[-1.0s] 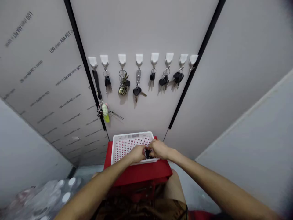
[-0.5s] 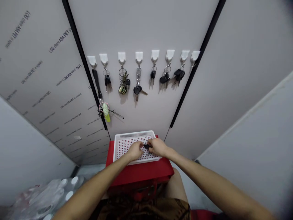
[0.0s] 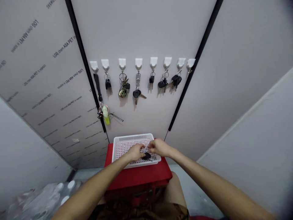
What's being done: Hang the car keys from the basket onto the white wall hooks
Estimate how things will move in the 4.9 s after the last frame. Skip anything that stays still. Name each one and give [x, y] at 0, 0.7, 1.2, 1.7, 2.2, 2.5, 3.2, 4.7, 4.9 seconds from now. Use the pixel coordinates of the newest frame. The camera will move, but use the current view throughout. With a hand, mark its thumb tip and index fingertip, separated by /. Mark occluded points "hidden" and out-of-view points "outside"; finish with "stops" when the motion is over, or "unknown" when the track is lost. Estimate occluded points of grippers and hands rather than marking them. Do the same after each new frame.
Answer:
black car key bunch: [146, 155] [150, 130] [183, 94] [189, 78] [187, 82] stops
keychain with black strap and green charm: [104, 111] [104, 111] [104, 111] [104, 111] [104, 111] [104, 111] [104, 111] hidden [134, 155]
left hand: [145, 155]/[146, 148] [148, 130]/[150, 125] [183, 100]/[185, 90] [191, 89]/[193, 80] [176, 111]/[176, 101] [138, 137]/[137, 123] [127, 100]/[109, 69] unknown
right hand: [150, 150]/[148, 150] [154, 133]/[151, 131] [188, 85]/[187, 89] [194, 69]/[190, 72] [196, 84]/[193, 82] [149, 143]/[141, 132] [131, 96]/[143, 67] [143, 169]/[141, 166] [143, 169]/[142, 164]

